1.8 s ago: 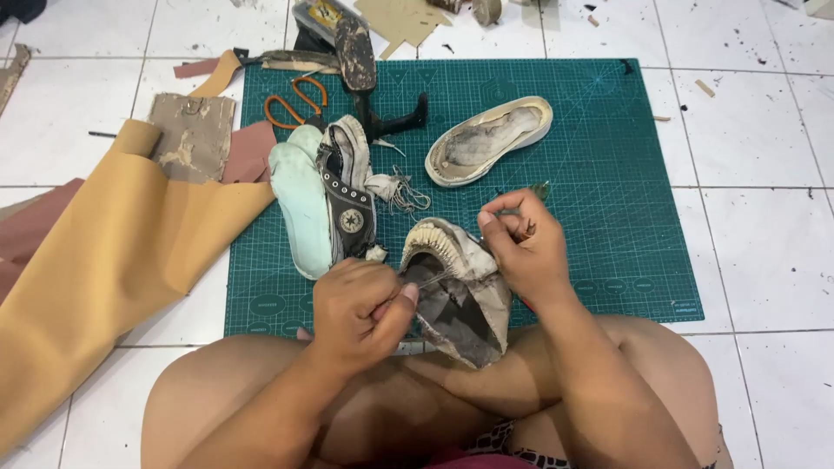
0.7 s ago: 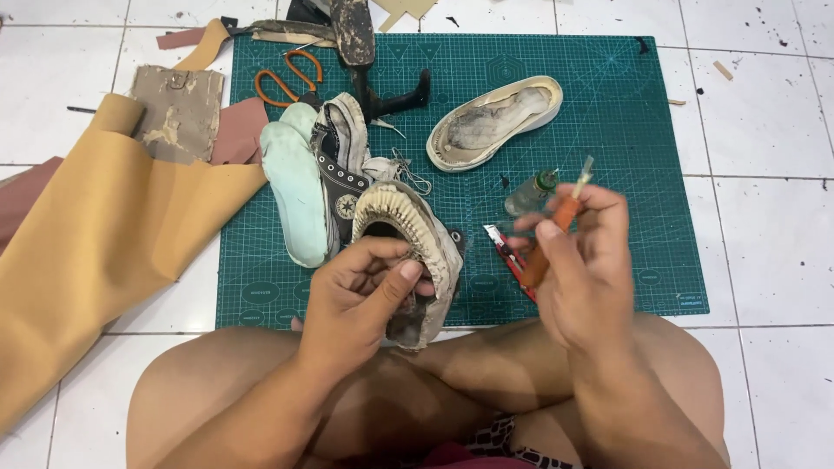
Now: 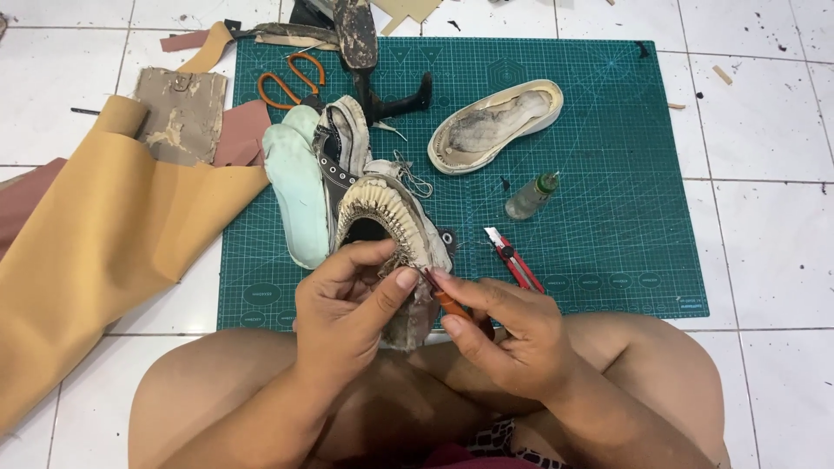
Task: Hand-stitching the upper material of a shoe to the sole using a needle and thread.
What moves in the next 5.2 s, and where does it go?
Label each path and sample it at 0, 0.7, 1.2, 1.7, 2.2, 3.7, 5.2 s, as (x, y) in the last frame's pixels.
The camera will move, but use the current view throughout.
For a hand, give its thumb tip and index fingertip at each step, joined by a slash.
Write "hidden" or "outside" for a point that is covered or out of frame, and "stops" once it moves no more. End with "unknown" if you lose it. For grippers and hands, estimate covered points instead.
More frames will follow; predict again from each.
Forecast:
worn sneaker upper without sole: (401, 245) (400, 247) (403, 249) (403, 249) (410, 255) (467, 316) (425, 252)
orange-handled seam ripper: (452, 305) (452, 305) (452, 307) (452, 303) (454, 306) (520, 285) (457, 302)
left hand: (408, 279)/(393, 249) (410, 283)/(394, 256) (411, 286)/(395, 260) (412, 286)/(398, 266) (419, 283)/(416, 277) (438, 297)/(425, 316) (409, 275)/(413, 257)
right hand: (448, 322)/(442, 274) (450, 323)/(445, 276) (452, 324)/(445, 280) (448, 318)/(448, 278) (450, 324)/(459, 288) (481, 297)/(528, 303) (454, 316)/(454, 273)

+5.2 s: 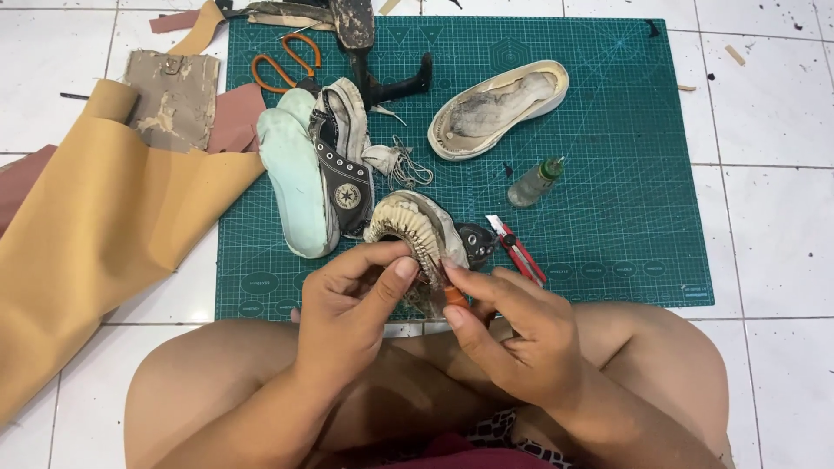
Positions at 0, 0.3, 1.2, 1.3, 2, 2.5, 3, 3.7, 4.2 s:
worn sneaker upper without sole: (422, 245) (410, 242) (412, 250) (414, 252) (418, 254) (413, 250) (412, 255) (425, 258) (486, 280)
orange-handled seam ripper: (455, 297) (450, 303) (456, 296) (456, 300) (459, 303) (456, 310) (454, 312) (456, 310) (664, 220)
left hand: (406, 269)/(409, 250) (408, 274)/(405, 243) (423, 293)/(413, 256) (424, 295)/(416, 261) (418, 294)/(414, 269) (414, 296)/(404, 261) (411, 289)/(412, 277) (427, 295)/(425, 282) (472, 290)/(479, 279)
right hand: (451, 312)/(452, 267) (446, 314)/(448, 272) (454, 302)/(457, 271) (456, 305)/(459, 273) (459, 310)/(459, 279) (452, 303)/(453, 283) (453, 315)/(455, 291) (452, 313)/(461, 293) (728, 156)/(762, 164)

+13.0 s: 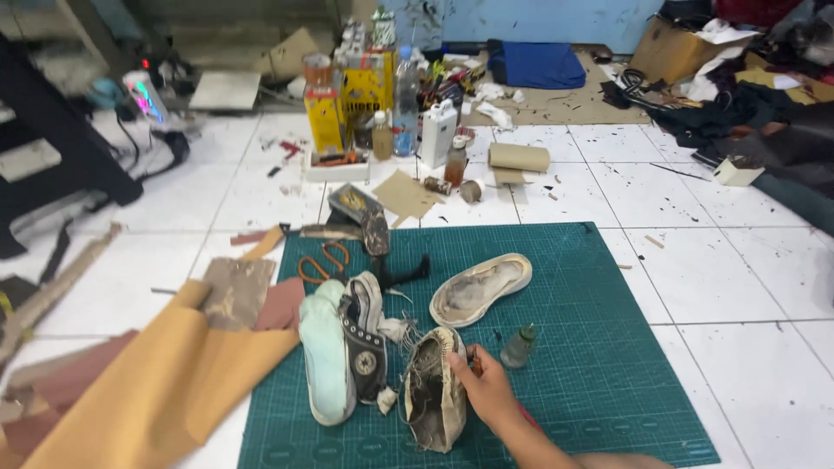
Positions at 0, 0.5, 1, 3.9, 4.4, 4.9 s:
worn sneaker upper without sole: (435, 388) (437, 382) (436, 380) (422, 367) stops
left hand: (377, 436)/(349, 462) (382, 402)/(377, 397) (430, 380)/(414, 355) (425, 394)/(420, 368) stops

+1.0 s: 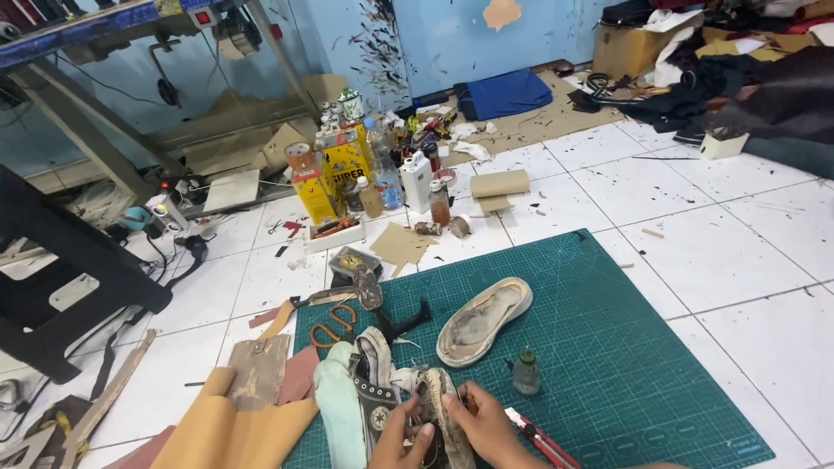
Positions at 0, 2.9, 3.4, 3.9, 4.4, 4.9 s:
left hand: (430, 417)/(417, 395) (438, 434)/(433, 408) stops

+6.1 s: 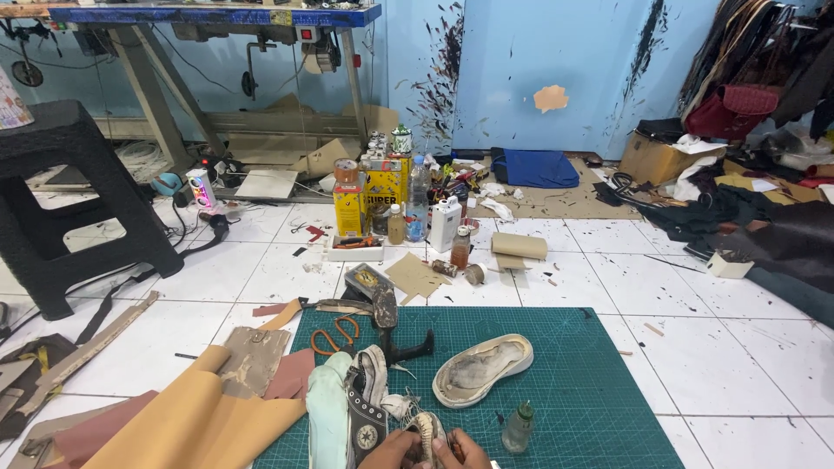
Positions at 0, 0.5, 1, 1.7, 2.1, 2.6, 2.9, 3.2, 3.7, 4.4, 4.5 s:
worn sneaker upper without sole: (426, 435) (426, 436) (426, 436) (426, 436) (426, 437) (424, 431) (414, 424) (415, 422) (415, 421) (428, 422) (419, 425)
left hand: (433, 458)/(427, 443) (433, 459)/(427, 445) (434, 456)/(427, 443) (436, 455)/(428, 443) (435, 453)/(427, 441) (423, 436)/(413, 441) (412, 426)/(413, 432) (417, 427)/(417, 433) (415, 421)/(416, 428) (411, 418)/(411, 424) (412, 419)/(410, 423)
right hand: (433, 437)/(444, 452) (433, 436)/(445, 452) (433, 436)/(451, 452) (434, 436)/(452, 452) (433, 436)/(451, 453) (446, 426)/(447, 425) (421, 450)/(411, 453) (420, 453)/(413, 444) (420, 450)/(414, 440) (436, 432)/(453, 408) (434, 431)/(441, 416)

